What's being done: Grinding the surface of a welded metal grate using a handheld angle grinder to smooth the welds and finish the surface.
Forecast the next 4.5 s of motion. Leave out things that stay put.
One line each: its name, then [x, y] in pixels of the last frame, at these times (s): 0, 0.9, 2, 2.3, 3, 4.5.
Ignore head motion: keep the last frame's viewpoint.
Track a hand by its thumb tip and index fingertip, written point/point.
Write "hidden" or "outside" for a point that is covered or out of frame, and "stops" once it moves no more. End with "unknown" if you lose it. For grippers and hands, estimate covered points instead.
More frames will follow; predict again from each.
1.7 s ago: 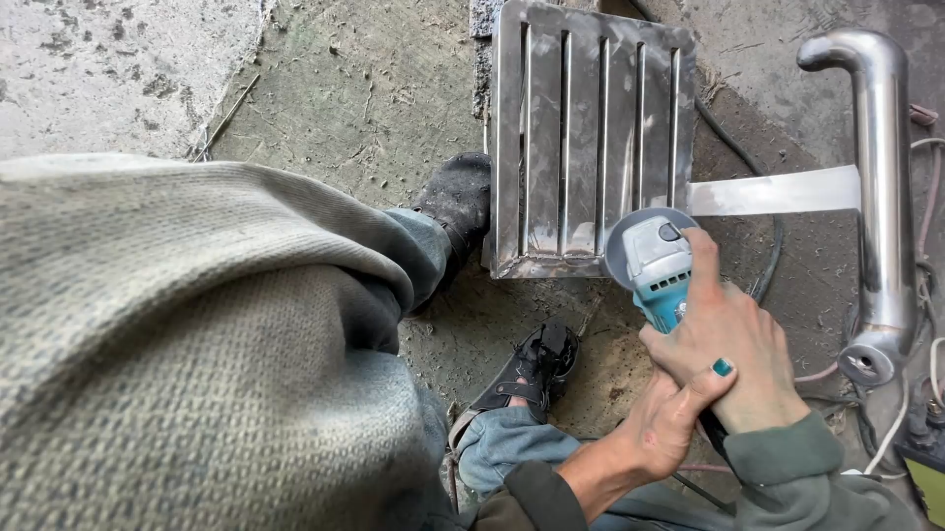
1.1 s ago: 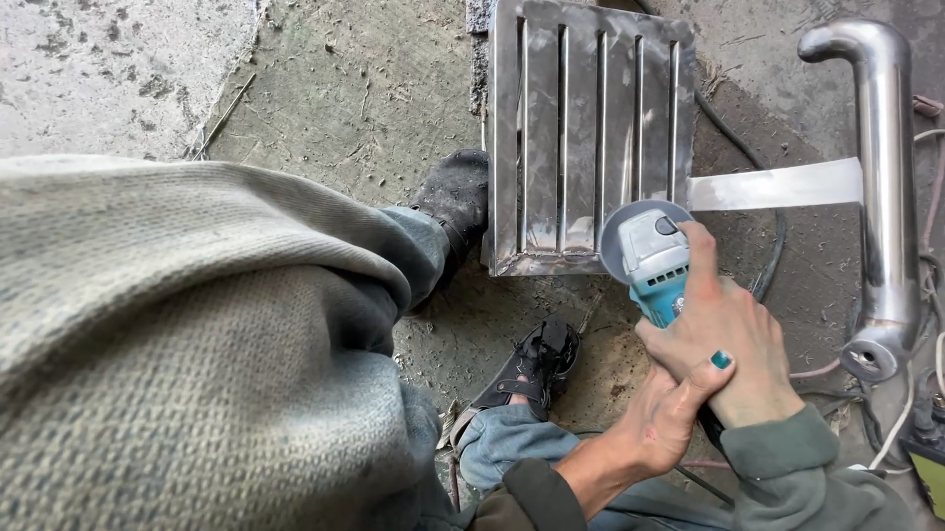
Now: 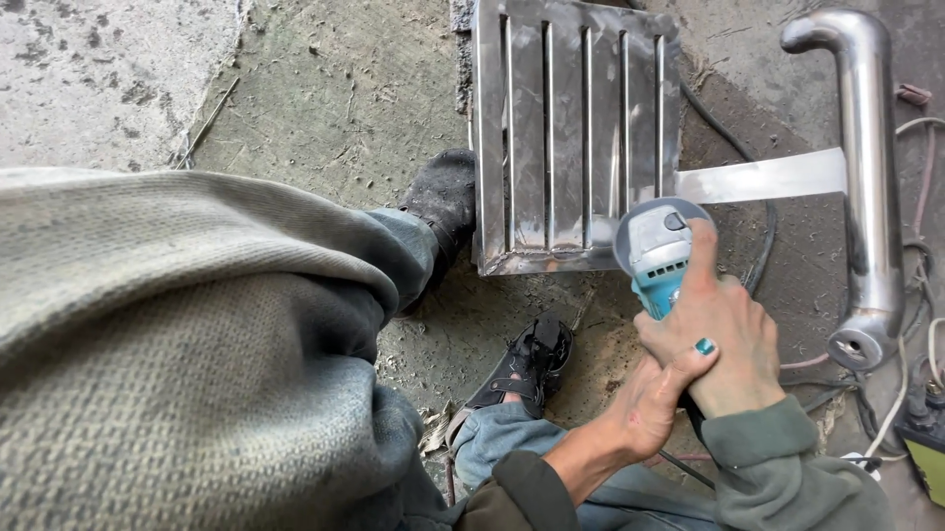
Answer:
left hand: [710, 347]/[723, 314] [712, 322]/[746, 313] [699, 328]/[730, 298] [699, 326]/[734, 305] [690, 329]/[720, 298] [692, 331]/[716, 292]
right hand: [651, 317]/[699, 221] [651, 317]/[699, 219] [643, 317]/[682, 215] [644, 318]/[685, 218] [639, 319]/[670, 208] [635, 321]/[661, 218]

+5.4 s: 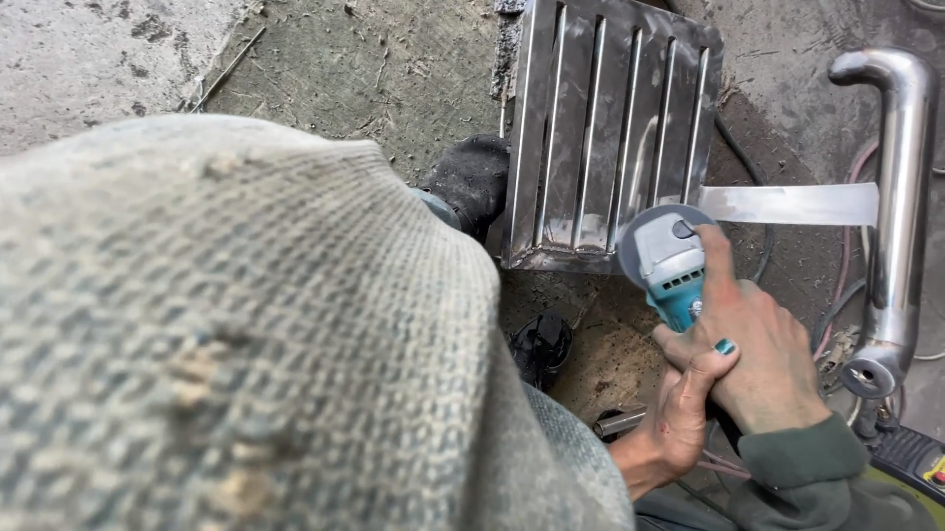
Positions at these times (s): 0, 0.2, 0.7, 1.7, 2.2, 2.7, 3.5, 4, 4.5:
right hand: [657, 329]/[701, 225] [659, 330]/[708, 229] [663, 329]/[711, 235] stops

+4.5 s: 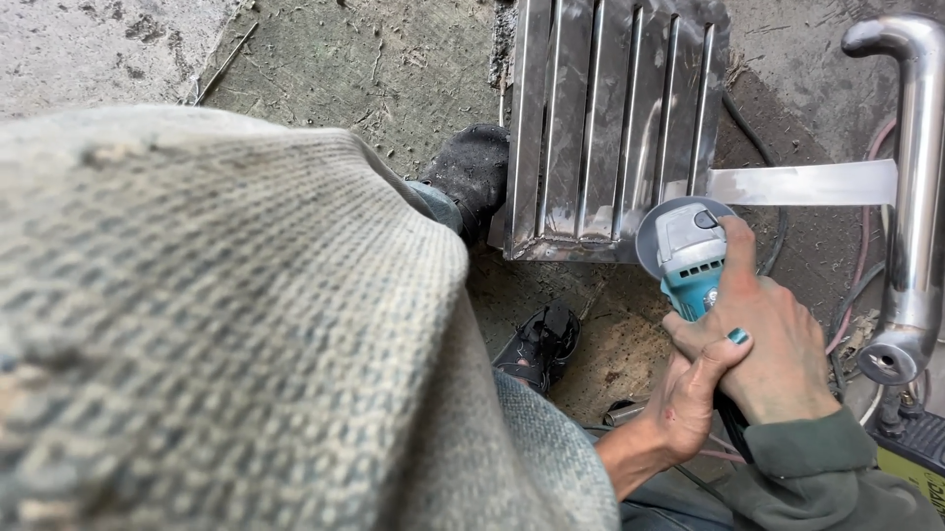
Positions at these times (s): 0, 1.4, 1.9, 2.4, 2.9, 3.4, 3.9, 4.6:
left hand: [743, 338]/[759, 303] [736, 330]/[750, 291] [739, 328]/[748, 279] [748, 332]/[766, 296] [748, 333]/[766, 294] [746, 343]/[740, 315] [729, 340]/[728, 309] [729, 340]/[744, 318]
right hand: [673, 315]/[724, 219] [668, 317]/[723, 223] [669, 313]/[722, 215] [674, 316]/[726, 215] [674, 315]/[726, 221] [672, 323]/[726, 231] [661, 317]/[719, 222] [654, 322]/[707, 224]

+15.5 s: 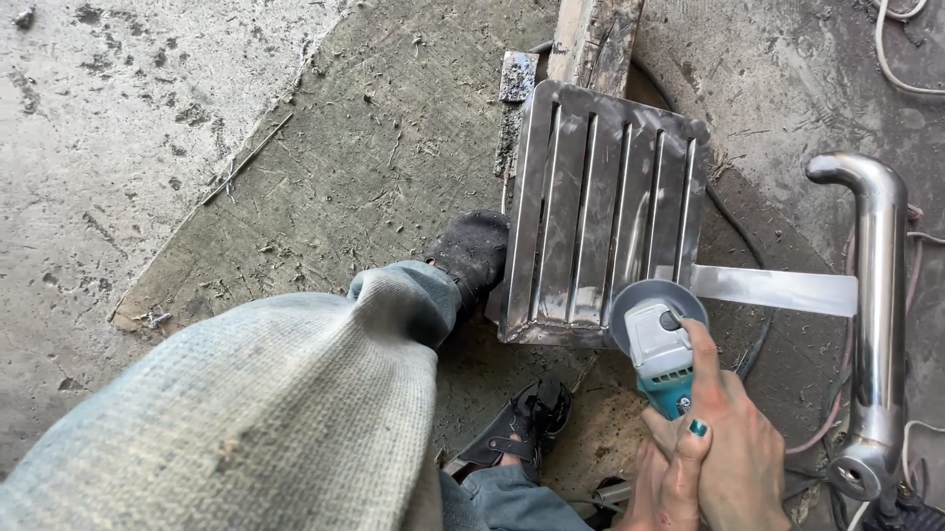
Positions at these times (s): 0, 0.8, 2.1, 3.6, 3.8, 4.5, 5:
left hand: [701, 424]/[723, 418] [713, 420]/[731, 401] [694, 420]/[711, 387] [682, 423]/[712, 402] [680, 419]/[711, 398] [676, 415]/[709, 402] [672, 414]/[707, 402]

